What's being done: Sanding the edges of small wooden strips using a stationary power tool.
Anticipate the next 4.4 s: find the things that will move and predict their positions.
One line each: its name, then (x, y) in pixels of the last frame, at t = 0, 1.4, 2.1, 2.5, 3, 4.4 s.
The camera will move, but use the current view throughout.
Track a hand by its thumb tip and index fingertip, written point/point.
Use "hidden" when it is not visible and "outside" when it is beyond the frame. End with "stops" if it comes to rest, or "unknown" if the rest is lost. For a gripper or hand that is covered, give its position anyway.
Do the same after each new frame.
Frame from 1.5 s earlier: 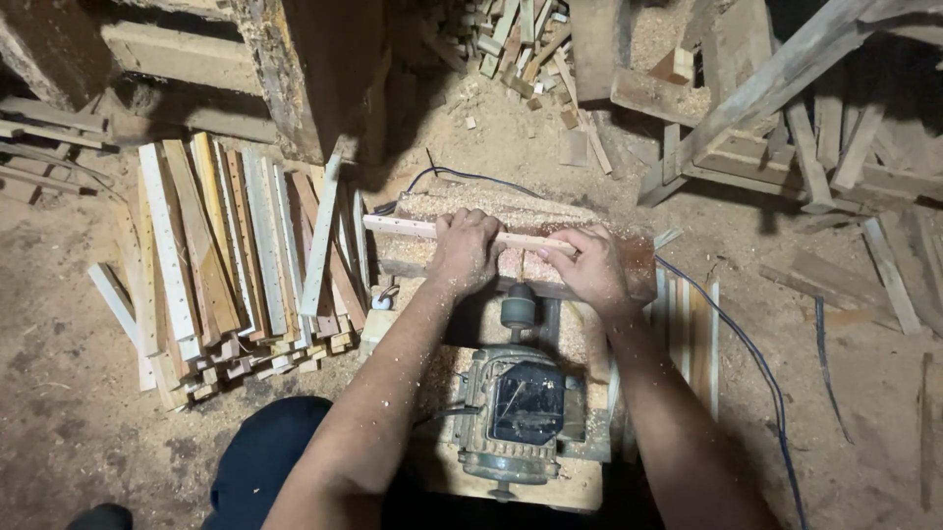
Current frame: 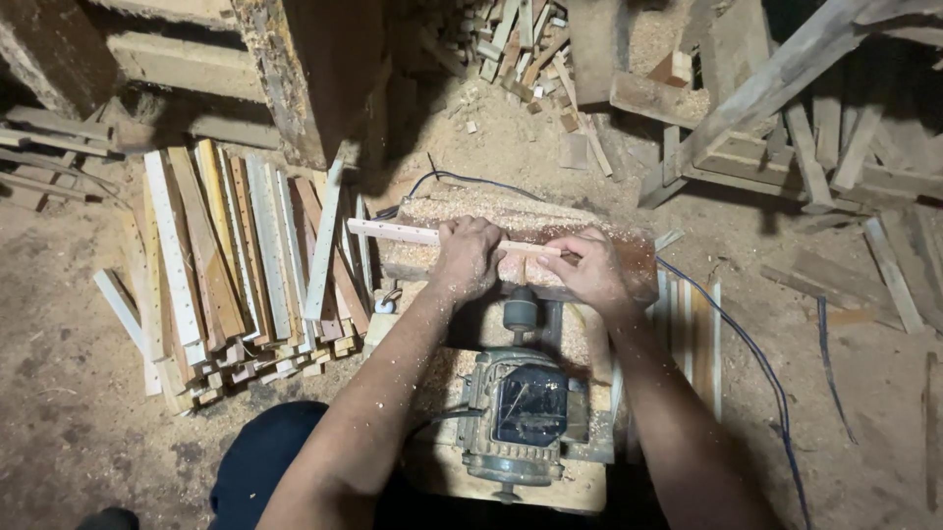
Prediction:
pale pink wooden strip: (455, 240) (438, 238) (361, 207) (309, 258) (303, 245) (303, 245)
left hand: (504, 254)/(498, 248) (503, 253)/(498, 246) (345, 237)/(342, 223) (287, 259)/(287, 250) (361, 219)/(352, 208) (726, 389)/(711, 379)
right hand: (546, 261)/(550, 249) (539, 259)/(541, 249) (372, 251)/(360, 222) (285, 289)/(295, 288) (380, 245)/(375, 220) (730, 368)/(734, 375)

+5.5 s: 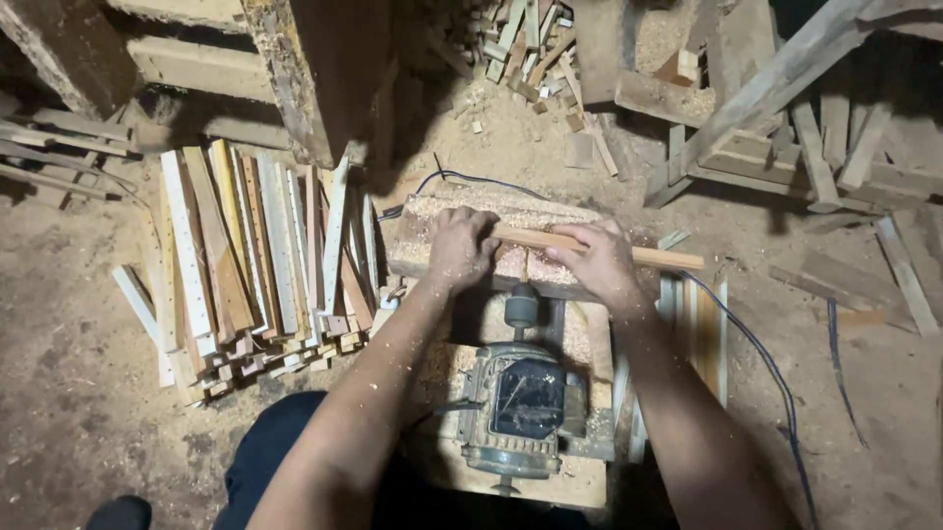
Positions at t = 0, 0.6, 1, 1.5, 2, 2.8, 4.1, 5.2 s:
orange-brown wooden strip: (592, 247) (611, 247) (611, 249) (609, 253) (593, 246) (592, 250) (563, 242) (550, 241)
left hand: (495, 243)/(494, 221) (511, 247)/(510, 232) (512, 247)/(511, 234) (513, 251)/(510, 237) (507, 248)/(504, 230) stops
right hand: (550, 256)/(556, 231) (552, 251)/(562, 234) (552, 253)/(563, 236) (550, 255)/(561, 240) (553, 254)/(565, 238) (552, 258)/(566, 240) (555, 255)/(570, 238) (559, 255)/(573, 240)

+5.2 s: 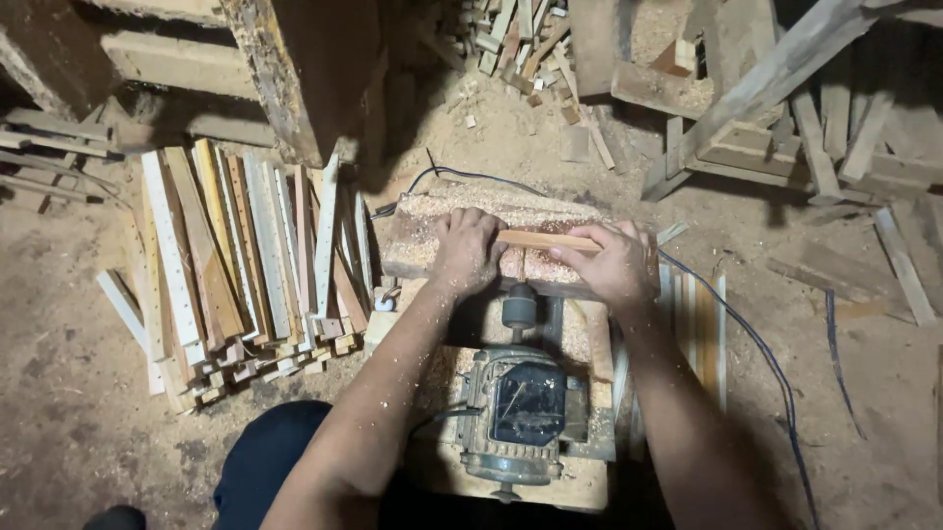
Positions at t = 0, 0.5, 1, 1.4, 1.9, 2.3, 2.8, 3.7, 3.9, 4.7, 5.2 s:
orange-brown wooden strip: (548, 240) (545, 243) (529, 239) (528, 239) (511, 236) (507, 235) (503, 234) (485, 238) (478, 230) (473, 237) (456, 232)

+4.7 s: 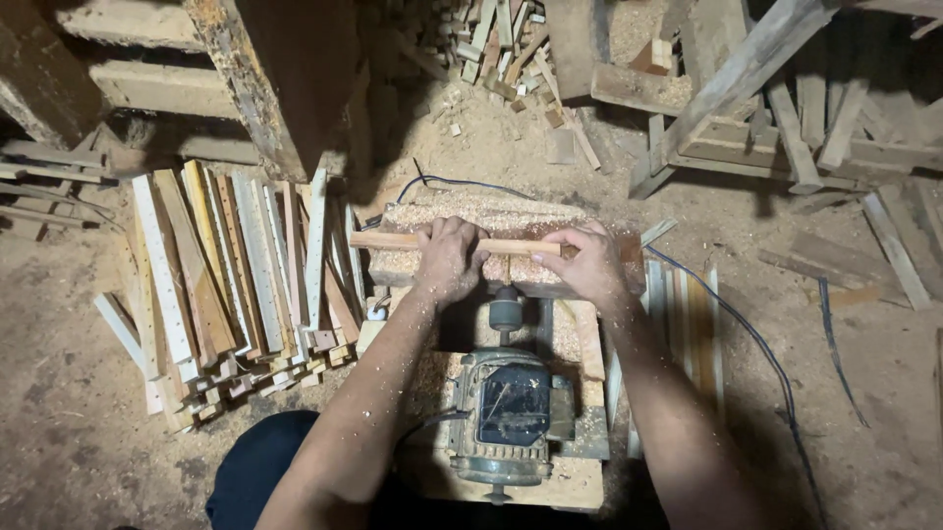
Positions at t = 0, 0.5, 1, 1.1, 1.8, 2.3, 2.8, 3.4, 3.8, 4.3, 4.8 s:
orange-brown wooden strip: (455, 244) (439, 240) (437, 241) (436, 243) (421, 240) (421, 243) (507, 232) (585, 242) (594, 243) (593, 249) (577, 247)
left hand: (486, 255)/(479, 242) (488, 252)/(485, 239) (488, 254)/(484, 240) (487, 257)/(482, 243) (487, 253)/(483, 240) (486, 256)/(484, 246) (439, 240)/(437, 236) (489, 253)/(497, 241) (495, 252)/(497, 245) (494, 255)/(494, 249) (490, 252)/(485, 245)
right hand: (536, 260)/(546, 241) (531, 255)/(535, 235) (531, 257)/(536, 239) (533, 261)/(537, 242) (525, 254)/(524, 236) (523, 259)/(523, 242) (585, 236)/(606, 210) (529, 253)/(544, 238) (545, 254)/(557, 244) (542, 257)/(556, 247) (522, 253)/(537, 242)

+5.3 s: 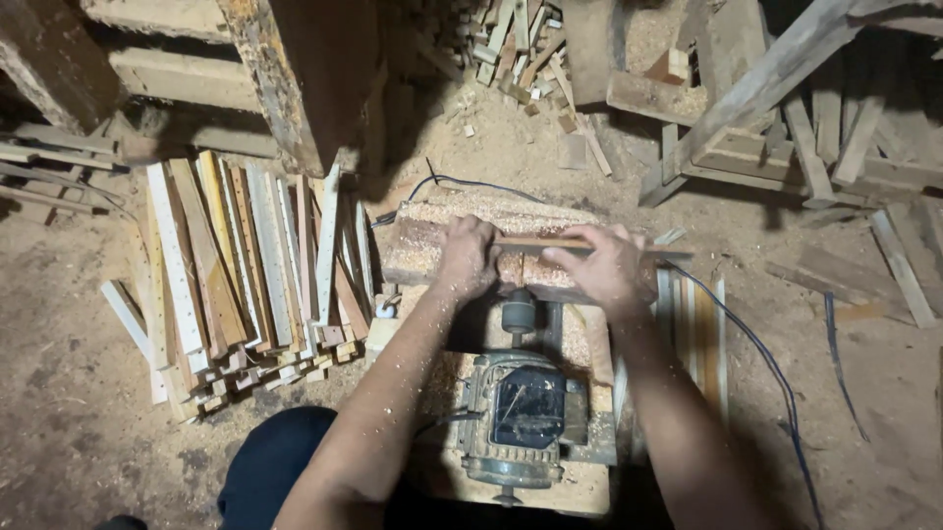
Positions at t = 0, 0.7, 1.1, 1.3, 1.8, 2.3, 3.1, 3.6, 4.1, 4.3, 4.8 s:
orange-brown wooden strip: (585, 247) (575, 257) (561, 252) (560, 250) (541, 241) (539, 248) (528, 247) (515, 241) (509, 247) (505, 249) (490, 246)
right hand: (543, 255)/(560, 237) (554, 261)/(570, 251) (553, 259)/(571, 246) (554, 257)/(572, 247) (565, 253)/(581, 238) (558, 257)/(576, 248) (561, 263)/(577, 247) (563, 259)/(576, 237) (556, 262)/(565, 248) (559, 263)/(566, 249) (551, 259)/(558, 246)

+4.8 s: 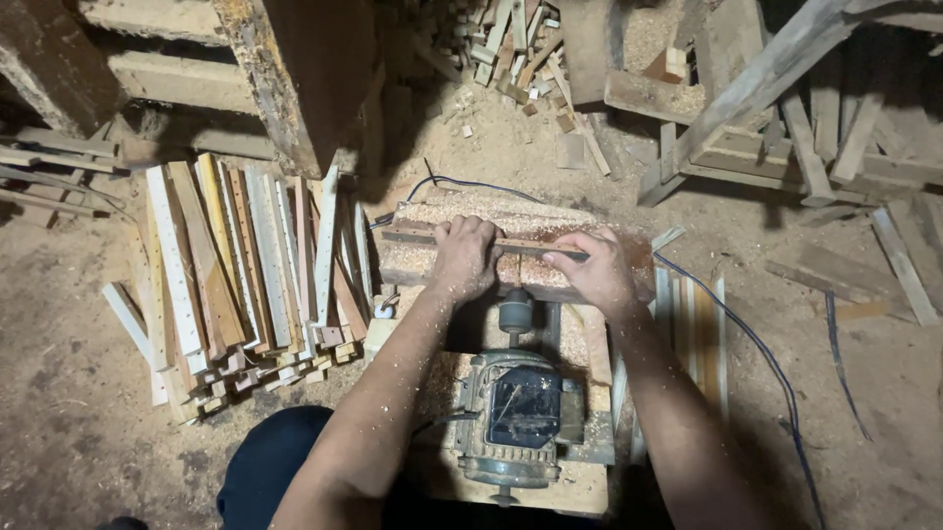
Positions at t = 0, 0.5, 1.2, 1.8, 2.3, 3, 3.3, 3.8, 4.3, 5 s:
orange-brown wooden strip: (486, 246) (483, 247) (469, 246) (450, 239) (447, 244) (433, 239) (435, 240) (437, 237) (339, 216) (261, 264)
left hand: (500, 254)/(494, 246) (497, 253)/(491, 244) (501, 253)/(493, 245) (500, 252)/(494, 244) (500, 255)/(493, 246) (498, 251)/(489, 245) (497, 253)/(490, 246) (488, 250)/(482, 235) (324, 259)/(324, 253) (291, 257)/(282, 252)
right hand: (547, 259)/(554, 246) (549, 257)/(556, 244) (542, 258)/(545, 245) (540, 257)/(543, 245) (541, 259)/(545, 249) (537, 257)/(536, 244) (539, 260)/(538, 247) (536, 251)/(538, 238) (422, 244)/(419, 218) (289, 300)/(295, 262)

